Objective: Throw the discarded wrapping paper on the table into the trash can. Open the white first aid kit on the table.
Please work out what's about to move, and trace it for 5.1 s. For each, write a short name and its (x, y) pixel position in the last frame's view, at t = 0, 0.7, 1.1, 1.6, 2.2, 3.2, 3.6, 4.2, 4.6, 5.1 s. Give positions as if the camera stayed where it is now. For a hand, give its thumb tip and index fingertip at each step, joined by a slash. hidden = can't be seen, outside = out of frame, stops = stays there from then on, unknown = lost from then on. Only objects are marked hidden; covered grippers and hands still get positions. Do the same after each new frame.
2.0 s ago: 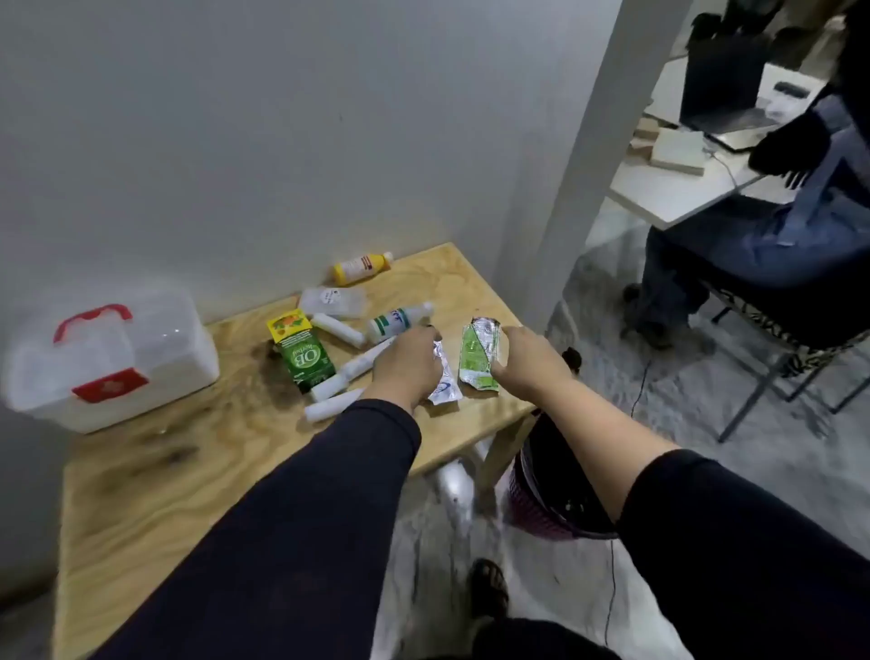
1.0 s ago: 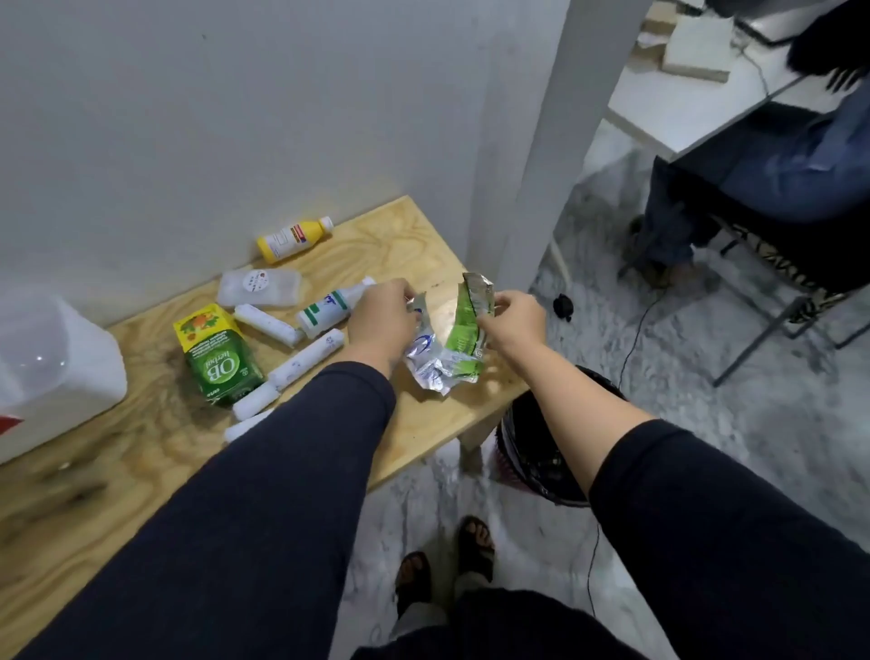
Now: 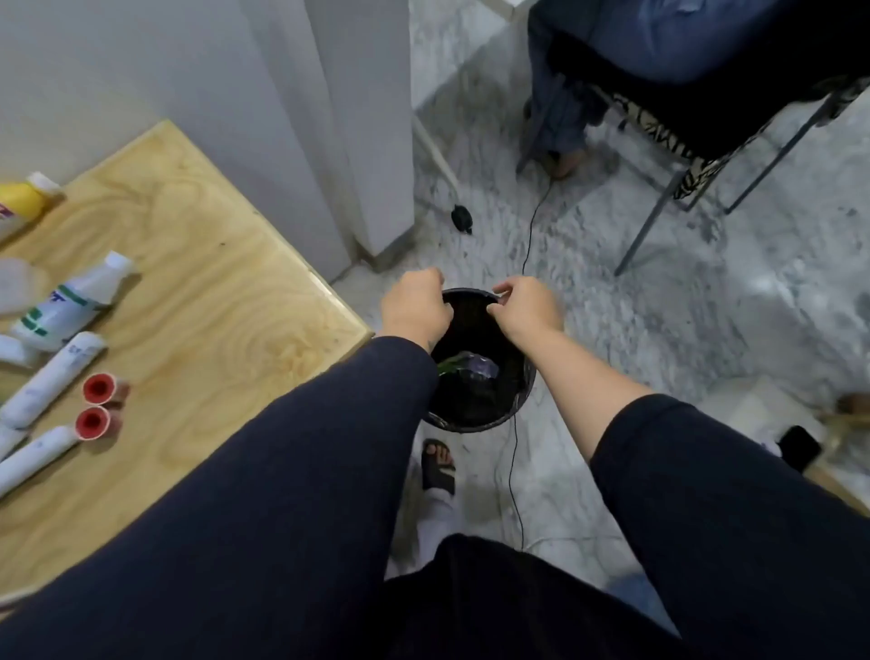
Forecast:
left hand: (443, 302)/(439, 284) outside outside outside outside outside outside outside outside outside
right hand: (489, 302)/(493, 291) (53, 353)/(58, 306) outside outside outside outside outside outside outside outside

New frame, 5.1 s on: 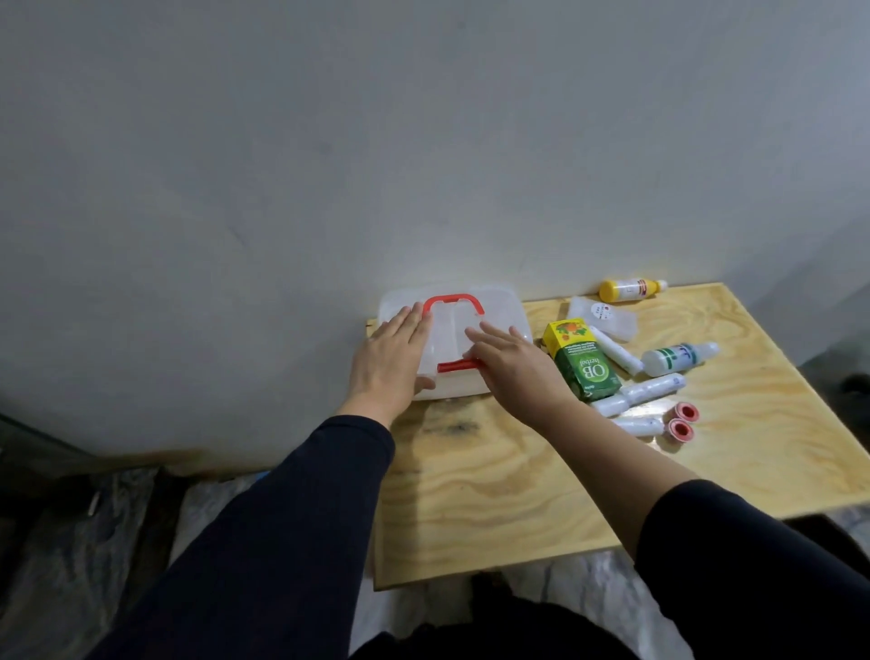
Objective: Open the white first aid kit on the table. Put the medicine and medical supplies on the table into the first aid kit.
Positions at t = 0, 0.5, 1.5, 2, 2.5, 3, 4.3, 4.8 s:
white first aid kit with red handle: (453, 340) (452, 346) (469, 333) (465, 332) (472, 335) stops
green and yellow medicine box: (580, 358) (580, 358) (580, 358) (580, 358) (572, 348) (566, 295) (486, 340) (483, 346)
left hand: (436, 368)/(426, 295) (441, 324)/(434, 272) (436, 212)/(435, 191) (447, 326)/(433, 279) (456, 364)/(425, 330) (451, 362)/(425, 327) (450, 364)/(420, 322) (456, 361)/(421, 316)
right hand: (482, 365)/(469, 354) (482, 304)/(472, 290) (539, 347)/(535, 321) (533, 346)/(531, 323) (565, 374)/(589, 356) (584, 324)/(589, 286) (505, 340)/(476, 333) (464, 338)/(476, 337)

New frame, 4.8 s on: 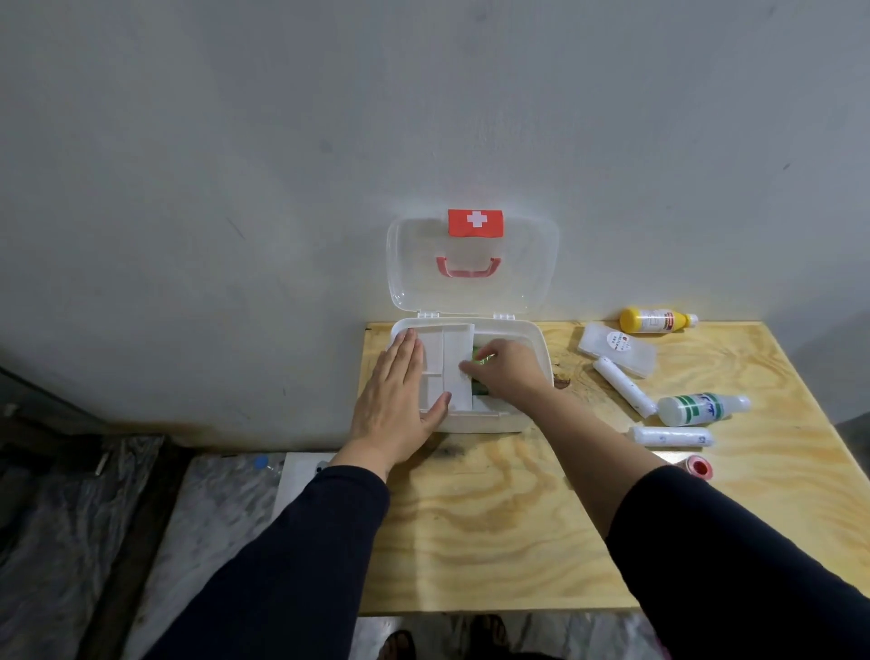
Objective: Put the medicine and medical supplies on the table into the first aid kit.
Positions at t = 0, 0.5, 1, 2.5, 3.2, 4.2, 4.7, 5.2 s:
small clear plastic case: (617, 348) (617, 348) (617, 348) (617, 348) (617, 348) (621, 335) (538, 351) (495, 356)
left hand: (447, 386)/(416, 333) (458, 399)/(397, 328) (465, 417)/(401, 332) (459, 406)/(403, 345) (459, 403)/(417, 340) (469, 392)/(432, 339) (468, 403)/(440, 340) (464, 401)/(438, 340)
right hand: (461, 360)/(476, 359) (482, 334)/(486, 325) (485, 351)/(488, 354) (473, 351)/(474, 373) (509, 371)/(489, 348) (637, 357)/(642, 335) (560, 369)/(548, 339) (498, 374)/(496, 335)

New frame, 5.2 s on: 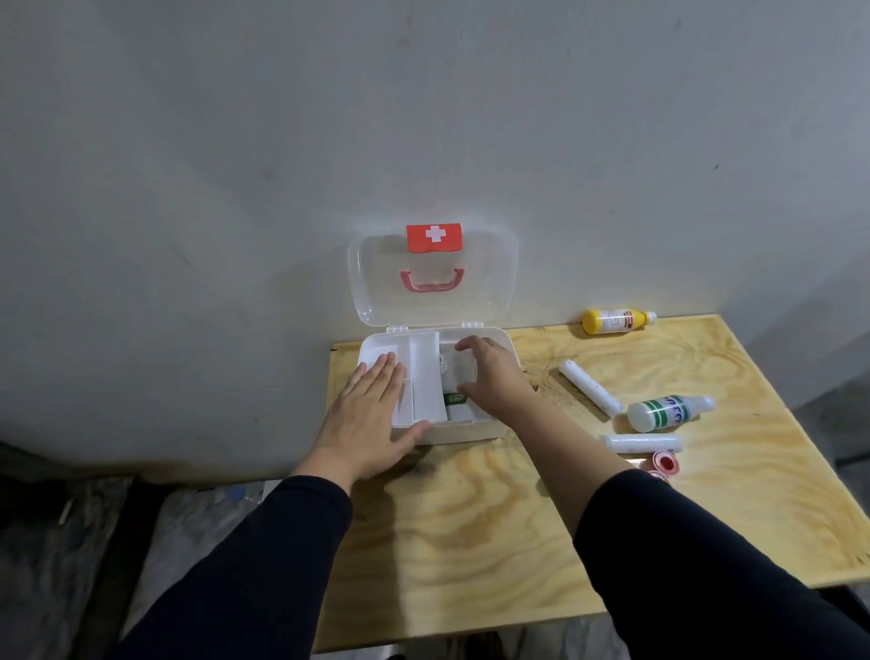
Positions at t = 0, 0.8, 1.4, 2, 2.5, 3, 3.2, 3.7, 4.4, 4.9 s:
yellow bottle with white cap: (616, 320) (616, 318) (615, 315) (547, 294) (479, 335) (485, 352) (493, 346) stops
white bottle with green label: (667, 412) (667, 412) (667, 412) (667, 412) (667, 412) (667, 412) (667, 412) (671, 408) (654, 337) (514, 346)
right hand: (464, 385)/(460, 346) (593, 313)/(596, 315) (612, 301)/(624, 318) (539, 291)/(563, 269) (484, 341)/(484, 316) (500, 351)/(494, 316) (534, 314)/(548, 294) (690, 389)/(700, 413) (635, 334)/(658, 320) (506, 350)/(513, 321)

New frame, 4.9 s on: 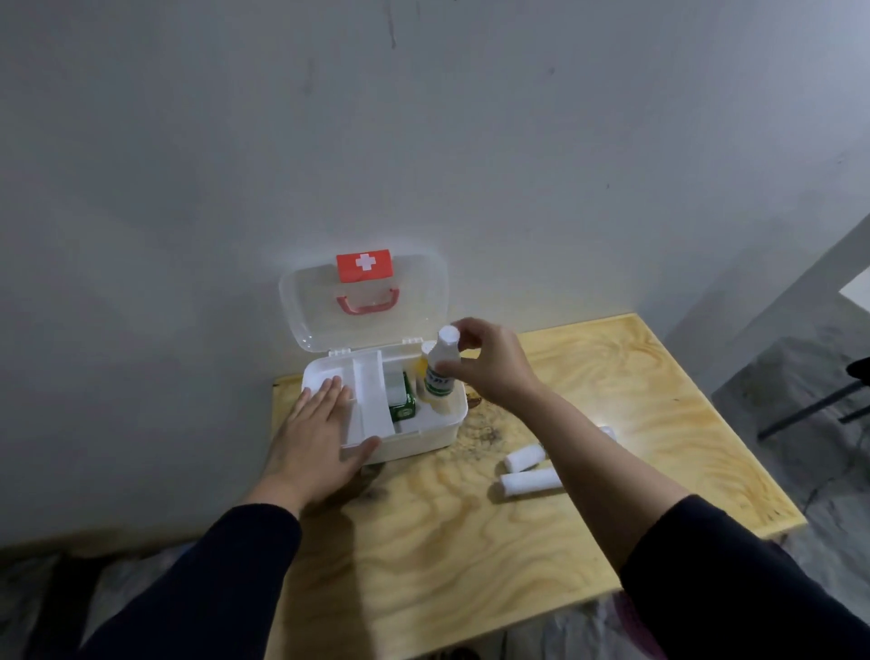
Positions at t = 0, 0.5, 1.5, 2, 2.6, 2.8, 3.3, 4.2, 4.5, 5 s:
white bottle with green label: (442, 363) (434, 394) stops
long white gauze roll: (530, 392) (530, 392) (530, 392) (517, 381) (381, 359) (378, 379) (396, 400) (396, 408) stops
long white gauze roll: (604, 433) (604, 433) (535, 364) (518, 365) (397, 355) (393, 376) (406, 399) (417, 406) stops
long white gauze roll: (531, 480) (531, 480) (531, 480) (531, 480) (531, 480) (531, 480) (531, 480) (522, 485) (507, 471) (396, 374)
left hand: (379, 430)/(347, 379) (377, 433)/(347, 380) (377, 432)/(344, 383) (376, 430)/(343, 382) (380, 430)/(343, 373) (375, 434)/(344, 393) (359, 432)/(346, 420) (361, 440)/(351, 398) (361, 438)/(351, 398) (334, 439)/(322, 397)
right hand: (441, 367)/(446, 339) (433, 386)/(429, 359) (526, 361)/(530, 361) (519, 372)/(519, 374) (378, 354)/(387, 353) (382, 381)/(388, 357) (404, 398)/(401, 383) (523, 481)/(507, 459) (517, 475)/(498, 448) (386, 378)/(395, 345)

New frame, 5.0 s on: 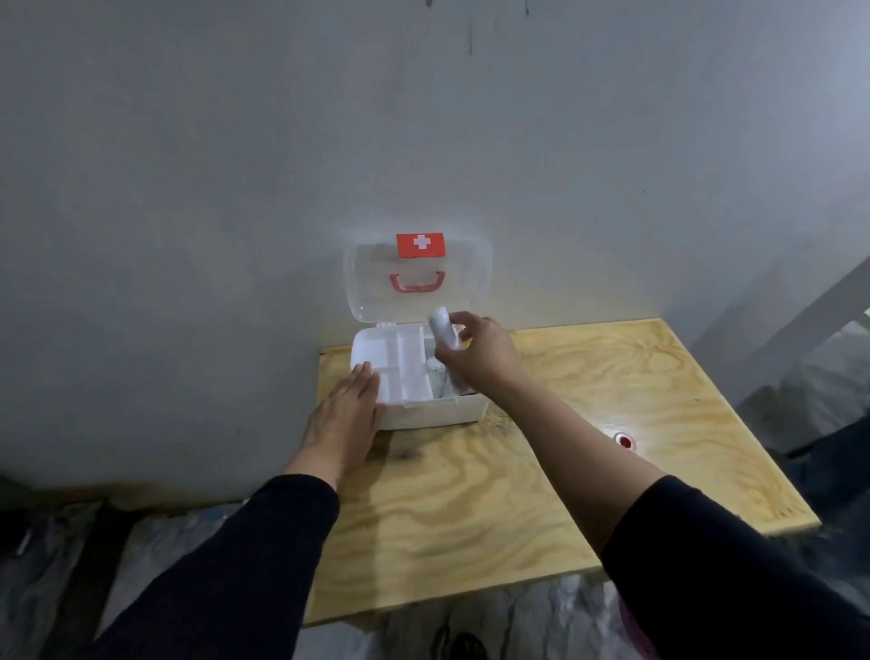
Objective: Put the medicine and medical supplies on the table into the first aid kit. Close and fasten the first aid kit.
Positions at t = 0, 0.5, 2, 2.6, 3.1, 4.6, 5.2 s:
long white gauze roll: (446, 337) (398, 353) (415, 353) stops
pair of red tape rolls: (624, 442) (624, 442) (624, 442) (621, 442) (577, 411) (376, 354) (376, 354)
left hand: (381, 396)/(371, 361) (372, 396)/(373, 362) (383, 396)/(379, 364) (388, 407)/(376, 378) (390, 399)/(376, 369) (380, 394)/(360, 355) (378, 391)/(353, 350)
right hand: (435, 343)/(442, 317) (391, 351)/(414, 345) (452, 329)/(455, 328) (603, 446)/(628, 435) (579, 417)/(575, 403) (440, 280)/(422, 239) (438, 325)/(431, 305)

